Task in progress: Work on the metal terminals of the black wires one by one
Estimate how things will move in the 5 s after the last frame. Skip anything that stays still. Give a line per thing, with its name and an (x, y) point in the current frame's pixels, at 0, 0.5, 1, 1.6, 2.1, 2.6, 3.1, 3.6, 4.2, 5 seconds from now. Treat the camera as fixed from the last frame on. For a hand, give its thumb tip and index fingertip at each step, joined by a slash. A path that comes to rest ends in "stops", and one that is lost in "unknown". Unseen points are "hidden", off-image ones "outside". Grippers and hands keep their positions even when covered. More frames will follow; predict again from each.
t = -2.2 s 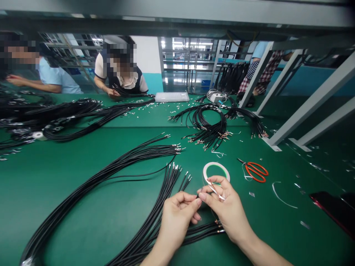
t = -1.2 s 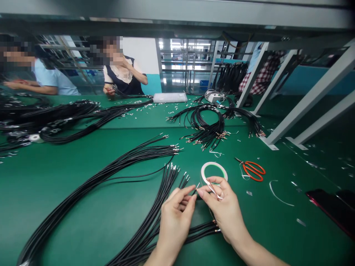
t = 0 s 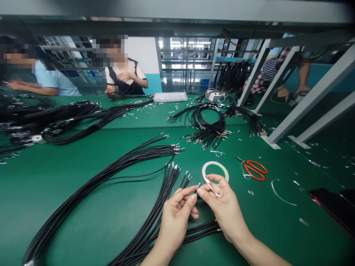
black wire with metal terminal: (195, 191) (195, 194) (195, 194) (208, 215) hidden hidden hidden hidden hidden hidden
thin copper tape strip with white backing: (214, 190) (214, 190) (209, 183) (217, 170) (205, 188) (185, 214) (191, 199) (195, 191) (198, 191) (203, 198)
left hand: (197, 195)/(198, 188) (200, 195)/(191, 196) (198, 194)/(190, 197) (201, 210)/(204, 216) (164, 228)/(169, 214) (138, 227)/(140, 214) (189, 195)/(189, 195) (206, 209)/(204, 202) (202, 205)/(202, 207) (204, 207)/(206, 209)
right hand: (200, 188)/(207, 178) (199, 187)/(208, 176) (207, 180)/(205, 177) (223, 170)/(217, 168) (208, 183)/(206, 174) (187, 210)/(189, 211) (191, 201)/(190, 199) (199, 196)/(198, 197) (199, 197)/(196, 204) (207, 192)/(200, 197)

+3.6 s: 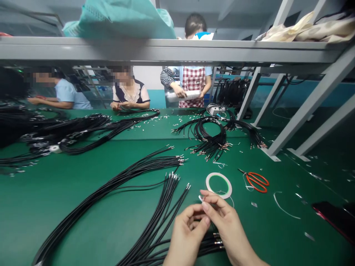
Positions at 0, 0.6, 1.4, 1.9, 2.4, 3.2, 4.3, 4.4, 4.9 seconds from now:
thin copper tape strip with white backing: (201, 199) (204, 199) (208, 206) (207, 208) (202, 213) (200, 208) (215, 193) (215, 194) (215, 196)
left hand: (212, 216)/(210, 211) (208, 212)/(208, 215) (209, 215)/(211, 217) (206, 211)/(207, 210) (199, 206)/(201, 208) (195, 202)/(197, 209) (198, 208)/(199, 220) (198, 208)/(199, 219) (198, 209)/(200, 217)
right hand: (205, 203)/(204, 205) (205, 204)/(202, 211) (212, 200)/(206, 205) (206, 203)/(202, 200) (201, 210)/(197, 205) (202, 207)/(203, 216) (207, 197)/(213, 190) (206, 198)/(213, 191) (205, 200)/(212, 191)

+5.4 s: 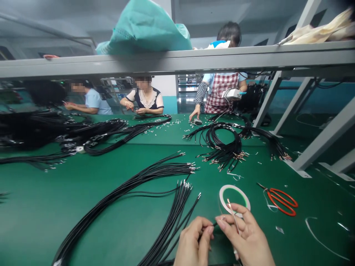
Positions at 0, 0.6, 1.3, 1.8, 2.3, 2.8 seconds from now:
black wire with metal terminal: (214, 225) (212, 218) (211, 217) (214, 223) (218, 224) (218, 224)
thin copper tape strip with white backing: (232, 214) (233, 208) (221, 220) (221, 225) (222, 225) (222, 223)
left hand: (212, 226)/(214, 233) (205, 228)/(215, 210) (209, 224)/(214, 215) (213, 231)/(215, 221) (215, 232)/(223, 222) (215, 232)/(222, 219)
right hand: (221, 219)/(229, 207) (233, 212)/(231, 209) (224, 224)/(221, 229) stops

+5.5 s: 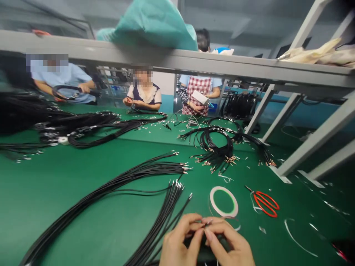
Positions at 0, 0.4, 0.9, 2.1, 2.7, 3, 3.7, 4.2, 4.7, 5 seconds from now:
black wire with metal terminal: (203, 226) (204, 223) (204, 222) (212, 226) (213, 226) (212, 226) (210, 222) (207, 219) (204, 216) (205, 217)
thin copper tape strip with white backing: (207, 224) (234, 224) (238, 227) (216, 224) (217, 223) (216, 222) (213, 223) (210, 224) (209, 222) (210, 221)
left hand: (203, 229)/(203, 220) (203, 226)/(199, 214) (204, 231)/(209, 215) (207, 233)/(216, 226) (207, 233)/(218, 223) (208, 232)/(218, 220) (213, 222)/(212, 225) (210, 217)/(208, 224) (209, 218)/(205, 218) (208, 219)/(206, 222)
right hand: (210, 232)/(208, 240) (216, 242)/(210, 241) (220, 235)/(217, 238) (214, 227)/(214, 234) (215, 225)/(216, 233) (215, 225)/(217, 235) (212, 224)/(212, 232) (209, 225)/(207, 230) (211, 225)/(211, 231) (212, 224)/(212, 232)

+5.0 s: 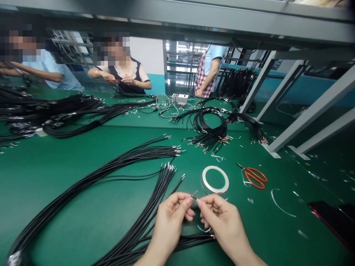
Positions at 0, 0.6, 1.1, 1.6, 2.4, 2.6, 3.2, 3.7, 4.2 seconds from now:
thin copper tape strip with white backing: (197, 199) (197, 200) (197, 202) (198, 201) (211, 193) (218, 199) (214, 201) stops
left hand: (195, 198)/(194, 200) (195, 197)/(195, 206) (195, 199)/(196, 214) (196, 201)/(197, 214) (196, 202)/(196, 206) (194, 202)/(195, 207) (195, 200)/(197, 209) (195, 200)/(197, 209) (199, 248)/(205, 247)
right hand: (199, 202)/(199, 209) (198, 202)/(197, 208) (197, 202)/(196, 209) (197, 197)/(196, 206) (207, 189)/(207, 194) (203, 194)/(206, 193) (198, 197)/(196, 201) (198, 197)/(198, 202) (208, 192)/(199, 179)

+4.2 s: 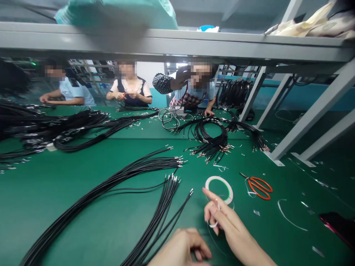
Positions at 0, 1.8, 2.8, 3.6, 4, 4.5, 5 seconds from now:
black wire with metal terminal: hidden (181, 201) (184, 201) (200, 211) (200, 212) stops
white tape roll: (219, 190) (219, 190) (218, 192) (226, 178) stops
thin copper tape strip with white backing: (216, 212) hidden (233, 149) (212, 198) (227, 207) (216, 209) (218, 207)
left hand: outside/(212, 265) (191, 219)/(196, 221) (177, 214)/(182, 216) (188, 218)/(193, 218) (199, 215)/(201, 226) (202, 218)/(203, 235) (202, 217)/(201, 231)

